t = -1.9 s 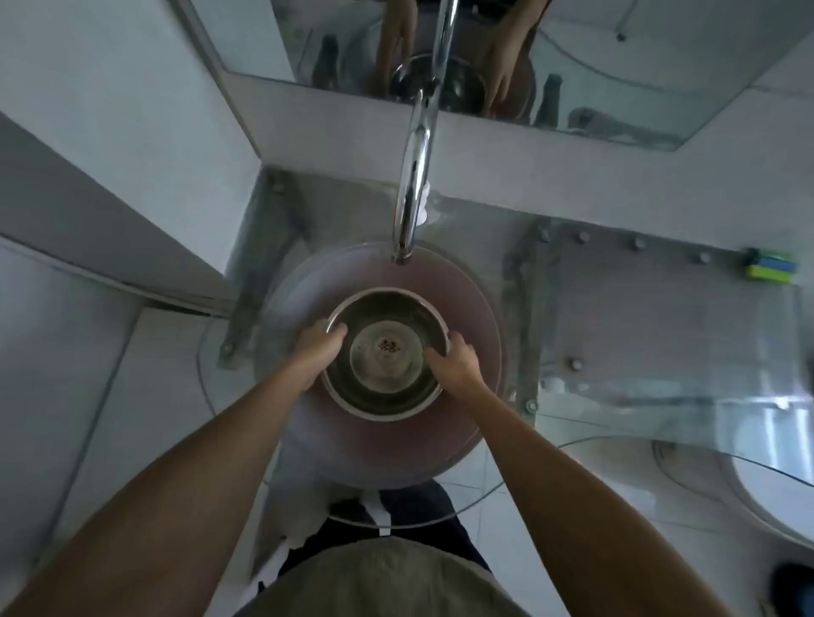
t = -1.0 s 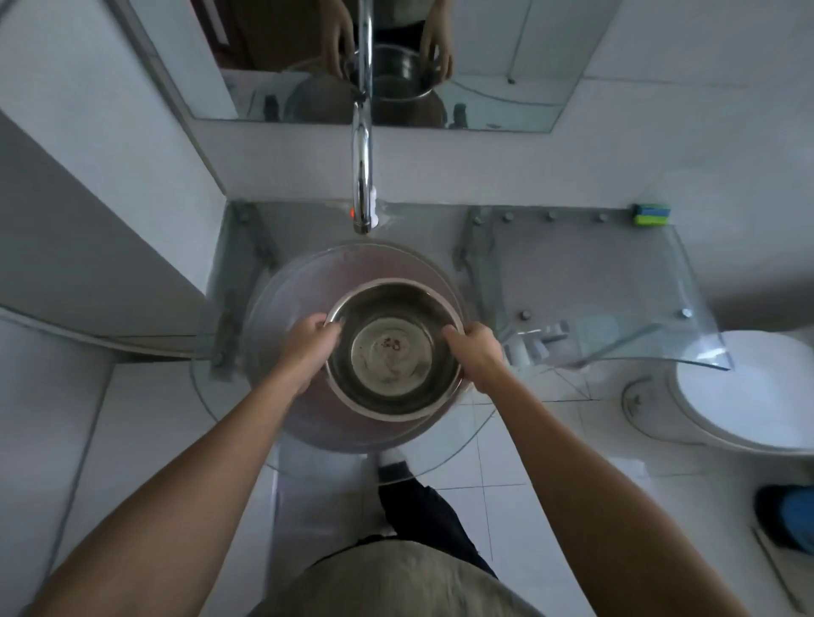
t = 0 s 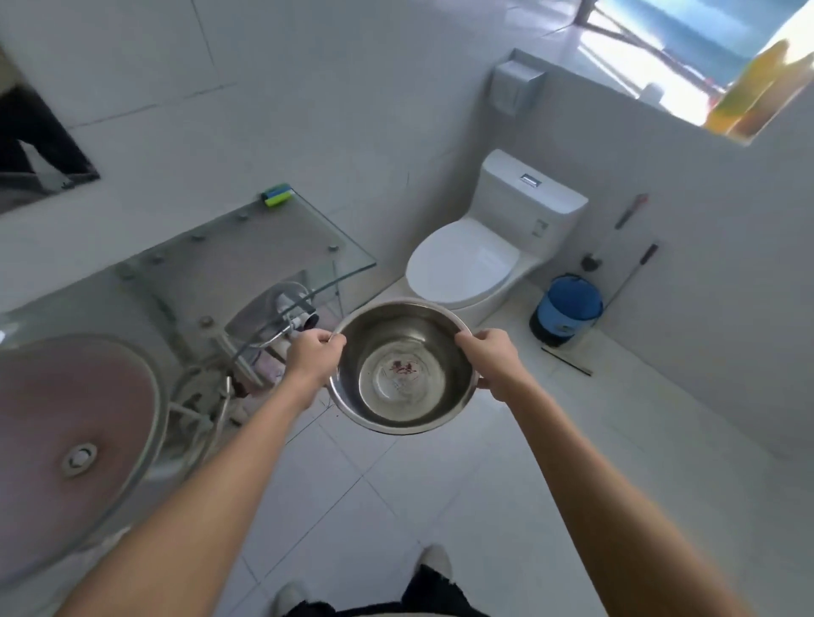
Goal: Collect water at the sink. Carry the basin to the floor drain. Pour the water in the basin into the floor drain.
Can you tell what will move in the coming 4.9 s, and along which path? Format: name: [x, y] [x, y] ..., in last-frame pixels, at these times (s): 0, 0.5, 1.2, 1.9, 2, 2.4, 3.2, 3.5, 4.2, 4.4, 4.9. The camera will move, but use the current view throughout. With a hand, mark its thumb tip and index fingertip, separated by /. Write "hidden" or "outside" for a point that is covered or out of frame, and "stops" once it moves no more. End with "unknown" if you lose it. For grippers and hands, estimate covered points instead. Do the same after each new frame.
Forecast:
stainless steel basin: [402, 366] [478, 304] [459, 248] [421, 303] [413, 318] [390, 350] [366, 354] stops
left hand: [339, 341]/[342, 350] [423, 279]/[427, 291] [420, 246]/[418, 258] [394, 318]/[396, 312] [387, 332]/[389, 329] [369, 363]/[370, 363] [348, 366]/[351, 367] [344, 368]/[347, 368] stops
right hand: [462, 341]/[462, 355] [536, 284]/[528, 298] [492, 226]/[491, 240] [433, 280]/[438, 283] [424, 295]/[429, 298] [394, 326]/[398, 330] [372, 336]/[374, 337] [368, 335]/[372, 336] stops

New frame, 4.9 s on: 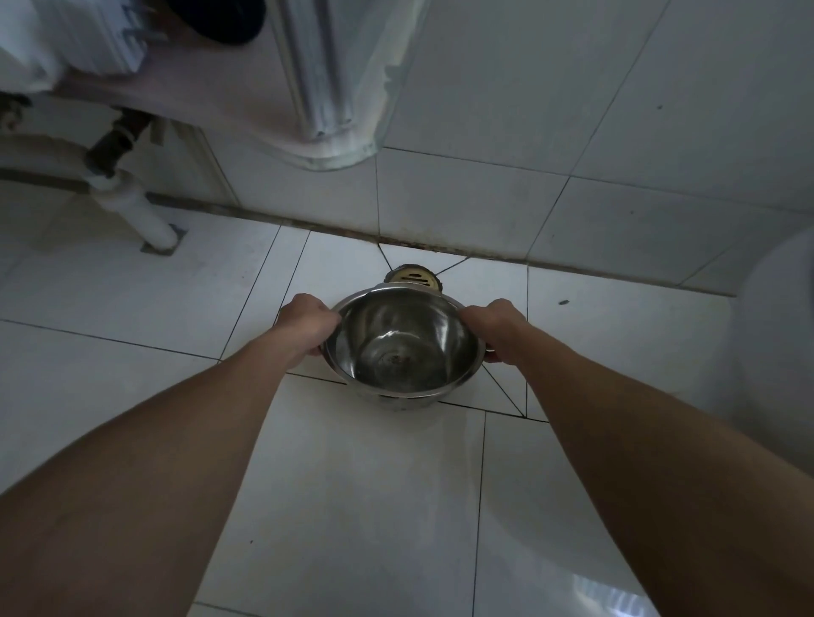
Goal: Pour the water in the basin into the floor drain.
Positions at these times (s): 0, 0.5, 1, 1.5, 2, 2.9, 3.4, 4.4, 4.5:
left hand: [330, 322]/[336, 327] [327, 321]/[333, 326] [330, 319]/[333, 323] [331, 317]/[334, 322] [317, 319]/[328, 321] [322, 315]/[330, 317] [324, 312]/[329, 312] [327, 294]/[317, 285] [327, 292]/[319, 284]
right hand: [453, 312]/[464, 328] [453, 315]/[463, 329] [455, 313]/[465, 326] [460, 316]/[467, 327] [468, 321]/[469, 327] [475, 319]/[477, 322] [478, 317]/[479, 318] [481, 303]/[487, 301] [481, 303]/[485, 300]

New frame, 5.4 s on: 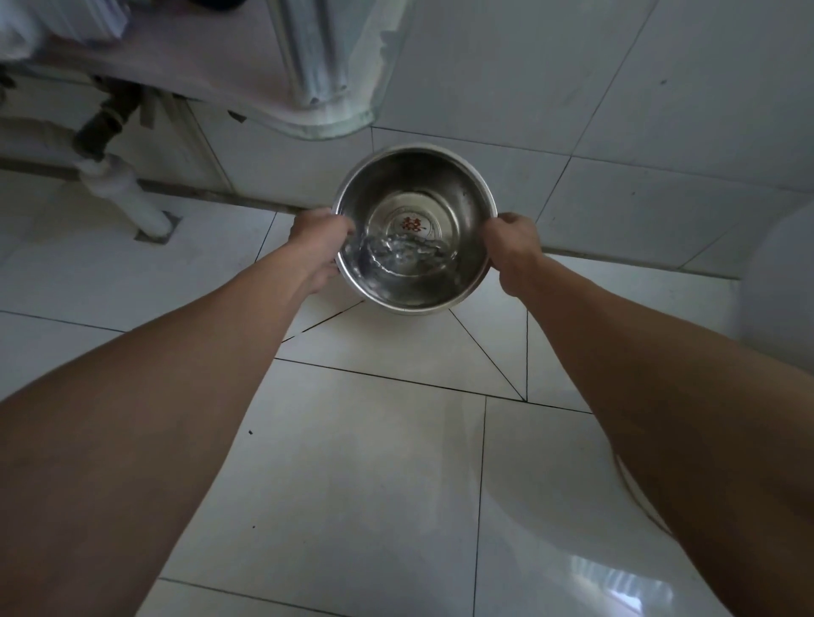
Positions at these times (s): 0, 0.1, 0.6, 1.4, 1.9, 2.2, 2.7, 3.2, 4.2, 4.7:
stainless steel basin: [415, 229] [415, 217] [418, 190] [420, 164] [425, 152] [427, 147] [428, 146] [429, 148] [432, 172] [431, 181]
left hand: [354, 232]/[359, 225] [354, 219]/[360, 210] [357, 196]/[354, 176] [353, 181]/[346, 153] [355, 171]/[344, 143] [354, 172]/[341, 146] [357, 182]/[343, 145] [353, 188]/[345, 155] [347, 210]/[347, 176] [344, 216]/[346, 186]
right hand: [489, 239]/[479, 229] [491, 228]/[478, 219] [489, 215]/[485, 197] [488, 191]/[498, 169] [497, 192]/[505, 165] [497, 188]/[508, 162] [500, 188]/[508, 162] [500, 189]/[510, 165] [505, 211]/[516, 185] [503, 220]/[514, 194]

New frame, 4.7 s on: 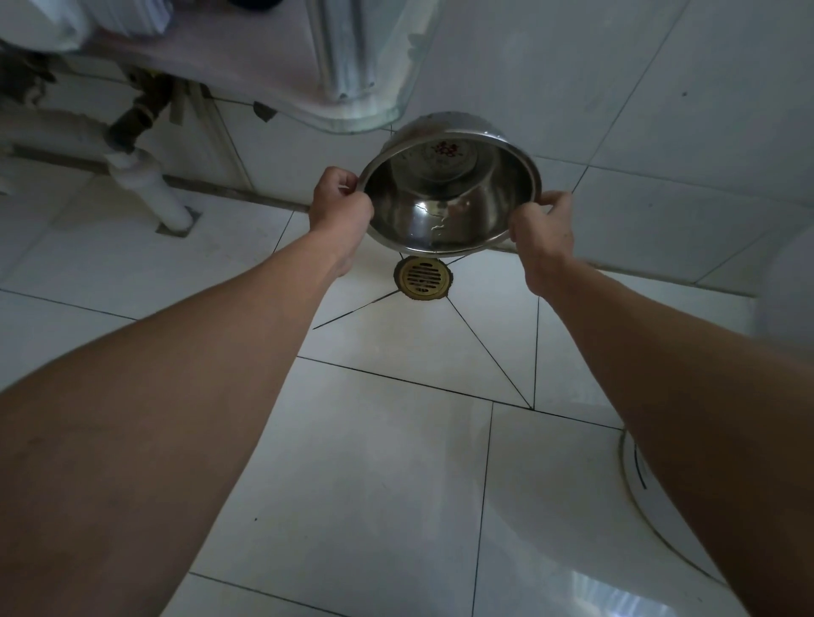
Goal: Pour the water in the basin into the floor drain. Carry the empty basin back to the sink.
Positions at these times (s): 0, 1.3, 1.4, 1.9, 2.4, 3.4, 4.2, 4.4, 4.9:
stainless steel basin: [448, 184] [432, 258] [430, 265] [441, 361] hidden hidden hidden hidden hidden
left hand: [361, 215]/[365, 186] [357, 249]/[358, 213] [354, 254]/[355, 218] [227, 330]/[241, 270] unknown
right hand: [517, 226]/[529, 201] [524, 242]/[517, 238] [523, 248]/[515, 247] [672, 285]/[629, 300] unknown

